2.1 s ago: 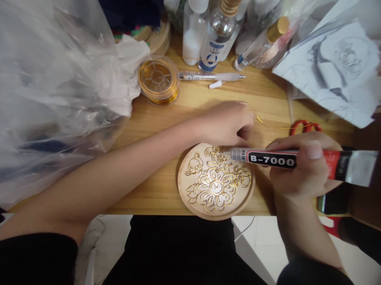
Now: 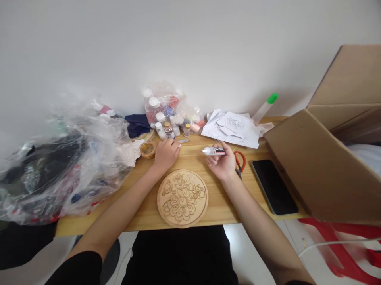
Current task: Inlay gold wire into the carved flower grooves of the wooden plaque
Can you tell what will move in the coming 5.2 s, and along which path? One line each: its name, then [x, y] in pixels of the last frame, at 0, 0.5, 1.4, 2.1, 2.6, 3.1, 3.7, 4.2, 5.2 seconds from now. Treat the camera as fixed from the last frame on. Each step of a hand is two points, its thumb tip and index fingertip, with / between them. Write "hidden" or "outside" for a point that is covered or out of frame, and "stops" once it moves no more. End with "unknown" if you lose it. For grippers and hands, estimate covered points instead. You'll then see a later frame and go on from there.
B-7000 glue tube: [215, 151] [213, 148] [207, 148] [205, 148] [205, 148] [206, 150] [190, 146] stops
black tweezers: [239, 173] hidden hidden hidden hidden hidden hidden [230, 176] [200, 149]
left hand: [179, 147]/[180, 148] [187, 150]/[188, 148] [185, 147]/[189, 144] [186, 148]/[190, 145] [187, 149]/[191, 146] [189, 153]/[192, 148] [182, 149]/[184, 146] stops
right hand: [220, 138]/[217, 148] [221, 138]/[216, 146] [211, 140]/[207, 148] [209, 141]/[206, 147] [208, 140]/[205, 147] [204, 142]/[201, 148] [200, 155]/[199, 156] [226, 165]/[231, 168] [193, 150]/[190, 143]

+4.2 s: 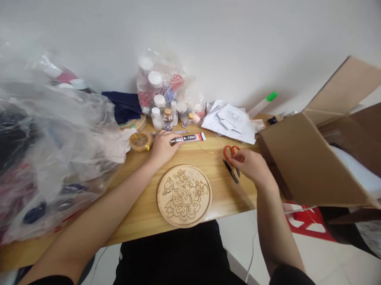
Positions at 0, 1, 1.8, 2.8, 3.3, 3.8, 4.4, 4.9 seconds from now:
black tweezers: [231, 171] [219, 148] [203, 153] [201, 151] [203, 152] [201, 153] [215, 145] [210, 152]
left hand: [181, 142]/[183, 138] [182, 142]/[183, 138] [184, 152]/[177, 164] [178, 149]/[180, 150] [183, 153]/[181, 160] [182, 157]/[182, 161] [186, 160]/[187, 161] [188, 158]/[187, 161]
right hand: [229, 161]/[234, 164] [213, 149]/[208, 140] [192, 158]/[191, 154] [190, 155]/[190, 153] [191, 156]/[190, 155] [190, 158]/[189, 156] [204, 149]/[203, 145] [200, 161]/[197, 155]

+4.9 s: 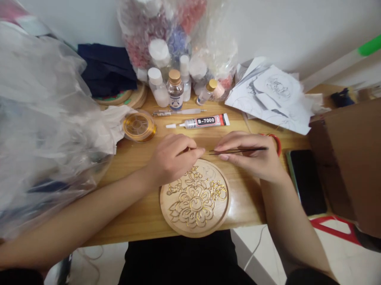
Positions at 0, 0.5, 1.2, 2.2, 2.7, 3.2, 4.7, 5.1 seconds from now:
black tweezers: [239, 150] [240, 150] [239, 152] [246, 147] [243, 146] [243, 158] [209, 174] [208, 174]
round carved wooden plaque: [195, 197] [195, 197] [195, 197] [196, 197] [197, 198] [202, 187] [204, 176] [204, 176]
left hand: [202, 153]/[200, 157] [202, 155]/[200, 158] [202, 155]/[202, 157] [202, 162]/[201, 161] [196, 162]/[200, 164] [199, 154]/[202, 155] [189, 149]/[202, 149] [188, 149]/[202, 149]
right hand: [220, 160]/[217, 152] [219, 159]/[217, 152] [219, 160]/[215, 154] [224, 151]/[223, 147] [223, 149]/[221, 147] [220, 160]/[217, 159] [192, 178]/[188, 176] [192, 178]/[188, 177]

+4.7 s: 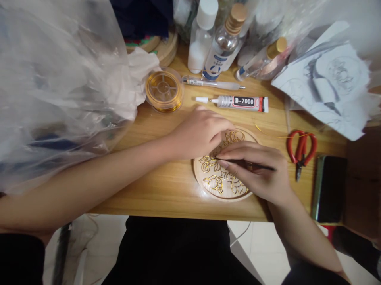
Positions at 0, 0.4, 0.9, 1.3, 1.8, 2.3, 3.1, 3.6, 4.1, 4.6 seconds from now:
black tweezers: [245, 163] [244, 163] [243, 163] [243, 163] [245, 163] [243, 163] [244, 164] [242, 164] [296, 135] [259, 162]
right hand: [221, 164]/[219, 161] [220, 165]/[217, 162] [220, 164]/[216, 161] [220, 164]/[217, 161] [221, 163]/[218, 161] [222, 164]/[217, 162] [221, 164]/[217, 162] [220, 165]/[216, 162] [264, 136]/[277, 128] [228, 163]/[227, 157]

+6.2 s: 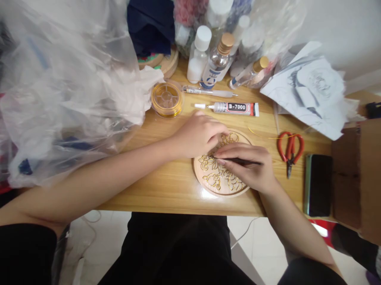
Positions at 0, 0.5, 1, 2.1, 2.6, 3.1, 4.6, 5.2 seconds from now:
black tweezers: [238, 161] [238, 160] [238, 161] [238, 161] [239, 161] [238, 161] [265, 149] [298, 134]
left hand: [216, 134]/[227, 137] [216, 134]/[226, 137] [216, 134]/[227, 137] [215, 134]/[227, 137] [215, 134]/[227, 137] [215, 134]/[227, 137] [217, 133]/[227, 135] [216, 128]/[231, 131]
right hand: [218, 163]/[215, 159] [218, 163]/[215, 160] [218, 164]/[216, 159] [218, 164]/[215, 161] [219, 163]/[216, 160] [220, 162]/[217, 160] [240, 146]/[243, 145] [278, 124]/[279, 128]

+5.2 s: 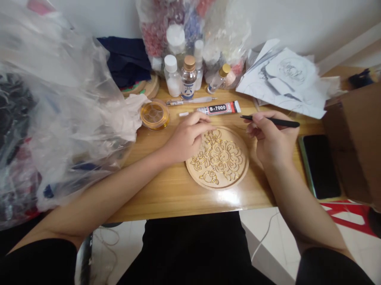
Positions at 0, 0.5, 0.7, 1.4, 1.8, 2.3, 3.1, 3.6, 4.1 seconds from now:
black tweezers: [271, 121] [270, 121] [268, 121] [265, 121] [264, 122] stops
round carved wooden plaque: [217, 157] [215, 162] [214, 161] [213, 149] [213, 152] [213, 153] [213, 154] [213, 154] [213, 147]
left hand: [201, 130]/[215, 130] [206, 130]/[213, 127] [204, 130]/[217, 128] [193, 129]/[212, 124] [201, 129]/[211, 127] [207, 131]/[214, 129] [205, 132]/[211, 131] [203, 131]/[211, 128] [194, 129]/[207, 122]
right hand: [252, 116]/[254, 120] [250, 116]/[254, 118] [248, 117]/[252, 118] [245, 117]/[249, 120] [243, 118]/[247, 120] [241, 119]/[245, 121] [238, 125]/[241, 121] [238, 124]/[241, 121] [240, 122]/[243, 120]

